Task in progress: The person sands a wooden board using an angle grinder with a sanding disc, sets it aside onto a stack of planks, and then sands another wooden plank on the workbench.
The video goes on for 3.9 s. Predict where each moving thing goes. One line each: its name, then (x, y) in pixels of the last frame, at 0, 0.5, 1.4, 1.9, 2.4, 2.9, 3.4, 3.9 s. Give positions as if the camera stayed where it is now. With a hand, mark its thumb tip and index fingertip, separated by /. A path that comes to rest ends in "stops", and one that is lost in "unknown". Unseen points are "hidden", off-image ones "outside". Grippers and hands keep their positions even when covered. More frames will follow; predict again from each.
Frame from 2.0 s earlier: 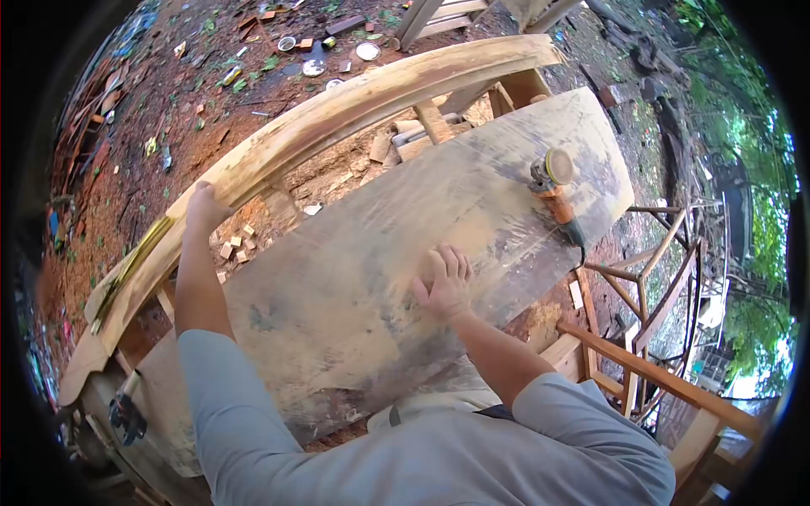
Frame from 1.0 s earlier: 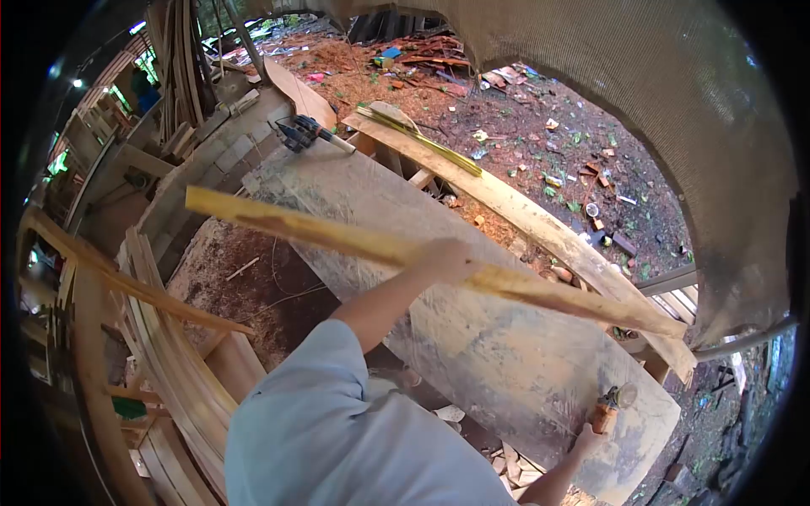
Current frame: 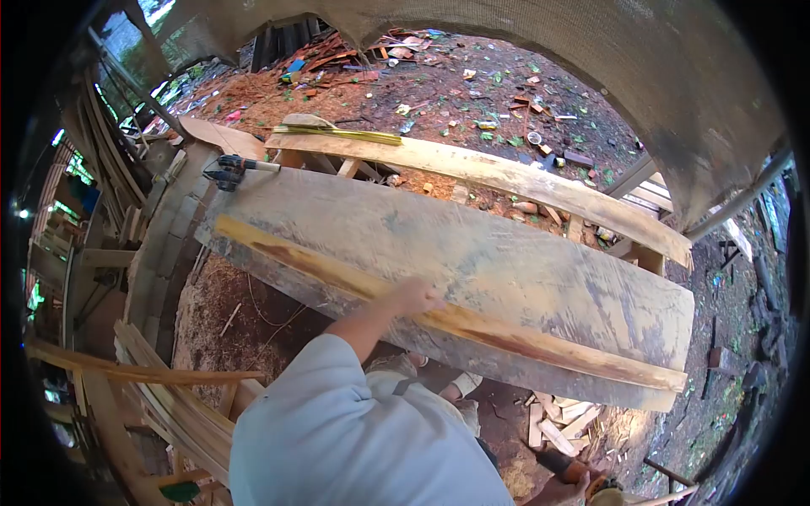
orange and black angle grinder: (576, 473) (573, 437) (584, 406) (530, 379) (603, 395) (629, 395) (634, 396) (599, 386)
long wooden plank with dark streak: (424, 309) (415, 297) (410, 293) (456, 325) (523, 349) (526, 353) (530, 354) (518, 346)
left hand: (442, 307)/(424, 302) (463, 327)/(456, 326) (438, 324)/(444, 307) (380, 309)/(384, 290) (522, 329)/(511, 327) stops
right hand: (588, 469)/(587, 462) (589, 438)/(583, 424) (587, 401)/(589, 397) (516, 382)/(528, 380) (593, 393)/(597, 391) (619, 392)/(621, 392) (624, 395)/(626, 393) (587, 383)/(590, 384)

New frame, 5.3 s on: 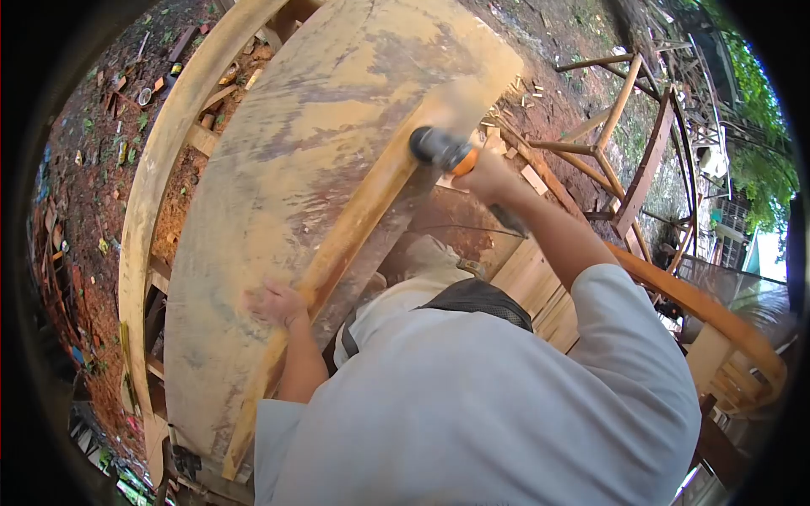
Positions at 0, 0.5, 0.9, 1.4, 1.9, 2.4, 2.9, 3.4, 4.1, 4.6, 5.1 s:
orange and black angle grinder: (466, 164) (469, 160) (405, 233) (308, 339) (389, 270) (471, 167) (423, 222) (332, 347) (354, 318) (315, 366) (386, 270)
long wooden plank with dark streak: (342, 243) (342, 238) (312, 283) (306, 255) stops
left hand: (267, 278)/(255, 287) (266, 280)/(258, 287) (271, 278)/(263, 283) (299, 350)/(326, 339) (376, 273)/(398, 279) (469, 153)/(469, 177) (439, 220)/(438, 216) (338, 355)/(343, 340) (364, 328)/(371, 318) (321, 365)/(326, 352) (402, 279)/(406, 274)
right hand: (456, 185)/(457, 165) (458, 176)/(465, 165) (397, 255)/(402, 237) (311, 354)/(320, 329) (389, 292)/(394, 272) (472, 177)/(465, 176) (429, 228)/(424, 223) (343, 358)/(344, 339) (371, 333)/(371, 315) (330, 377)/(331, 352) (397, 288)/(396, 273)

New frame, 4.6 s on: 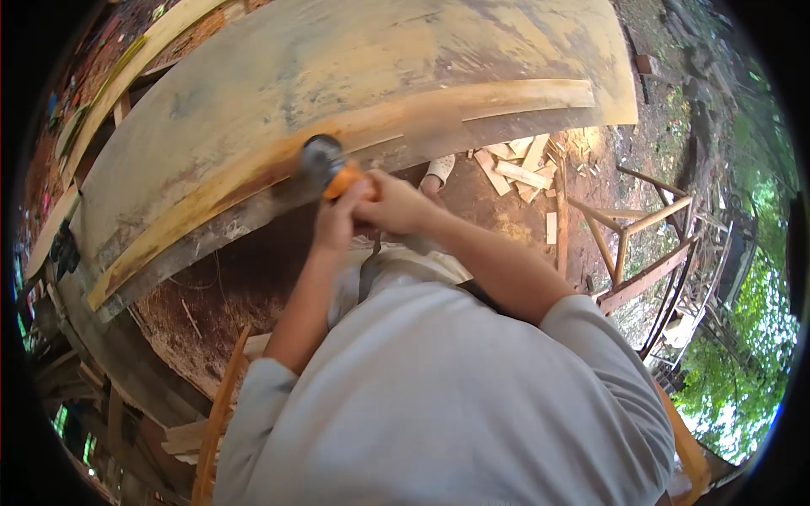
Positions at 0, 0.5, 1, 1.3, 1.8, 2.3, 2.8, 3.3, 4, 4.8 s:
orange and black angle grinder: (344, 183) (503, 144) (521, 140) (393, 162) (382, 145) (404, 136) (475, 124) (595, 115) (595, 118) (411, 147)
left hand: (363, 181)/(367, 179) (526, 153)/(517, 160) (541, 148)/(534, 149) (411, 163)/(411, 163) (398, 143)/(404, 150) (425, 137)/(426, 147) (493, 127)/(487, 135) (613, 123)/(597, 129) (612, 127)/(600, 131) (438, 147)/(435, 144)
right hand: (356, 205)/(369, 186) (499, 167)/(495, 160) (515, 162)/(508, 157) (395, 187)/(405, 175) (388, 170)/(397, 157) (411, 161)/(407, 158) (482, 148)/(484, 144) (593, 130)/(583, 131) (595, 133)/(585, 132) (432, 168)/(436, 161)

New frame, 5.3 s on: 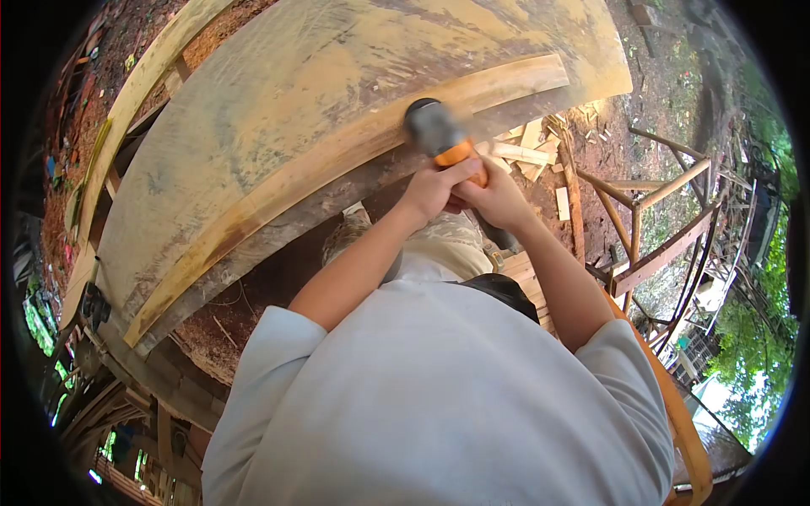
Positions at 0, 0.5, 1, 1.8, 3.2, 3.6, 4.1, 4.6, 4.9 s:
orange and black angle grinder: (454, 154) (376, 187) (510, 141) (581, 112) (228, 255) (314, 205) (243, 246) (173, 306) (184, 297)
left hand: (474, 161)/(470, 163) (396, 189)/(400, 183) (533, 150)/(524, 155) (604, 122)/(583, 126) (228, 264)/(242, 256) (312, 216)/(327, 209) (251, 254)/(262, 244) (174, 308)/(184, 299) (184, 302)/(194, 294)
right hand: (454, 184)/(462, 171) (396, 218)/(406, 193) (512, 167)/(510, 154) (577, 125)/(568, 130) (240, 276)/(252, 253) (321, 227)/(331, 213) (242, 262)/(244, 250) (180, 313)/(182, 296) (190, 310)/(195, 289)

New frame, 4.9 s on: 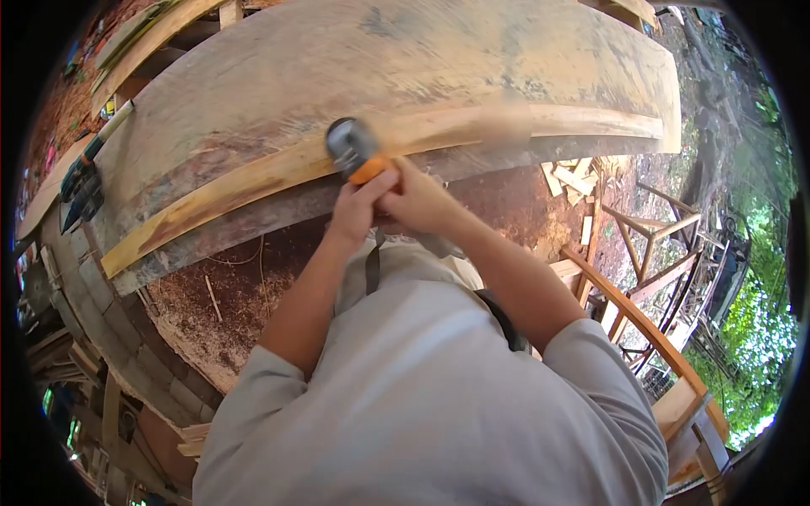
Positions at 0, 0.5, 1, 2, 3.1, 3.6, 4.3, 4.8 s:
orange and black angle grinder: (370, 171) (506, 153) (547, 147) (543, 153) (642, 154) (534, 163) (326, 198) (465, 177)
left hand: (387, 172)/(391, 172) (527, 162)/(521, 167) (563, 159)/(555, 156) (413, 62)/(410, 75) (435, 68)/(414, 78) (445, 113)/(429, 108) (314, 192)/(339, 203) (470, 162)/(469, 181)
right hand: (379, 191)/(386, 168) (502, 172)/(501, 159) (538, 165)/(533, 155) (537, 168)/(546, 156) (632, 147)/(629, 153) (515, 170)/(521, 166) (325, 218)/(353, 195) (451, 183)/(459, 172)

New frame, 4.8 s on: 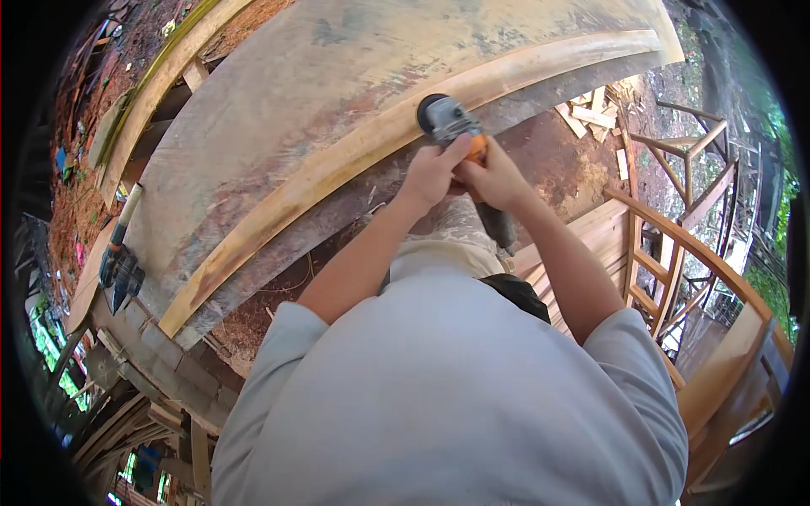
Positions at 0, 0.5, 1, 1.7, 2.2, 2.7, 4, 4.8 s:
orange and black angle grinder: (466, 149) (426, 174) (429, 165) (551, 113) (461, 157) (443, 165) (645, 77) (528, 110)
left hand: (463, 134)/(472, 152) (418, 167)/(432, 181) (422, 155)/(436, 168) (561, 97)/(550, 116) (456, 147)/(462, 168) (401, 158)/(407, 179) (475, 48)/(452, 60) (484, 117)/(470, 131)
right hand: (454, 160)/(461, 145) (414, 191)/(432, 171) (423, 184)/(444, 164) (538, 114)/(544, 109) (444, 172)/(466, 155) (434, 188)/(457, 166) (636, 71)/(635, 79) (510, 112)/(515, 114)

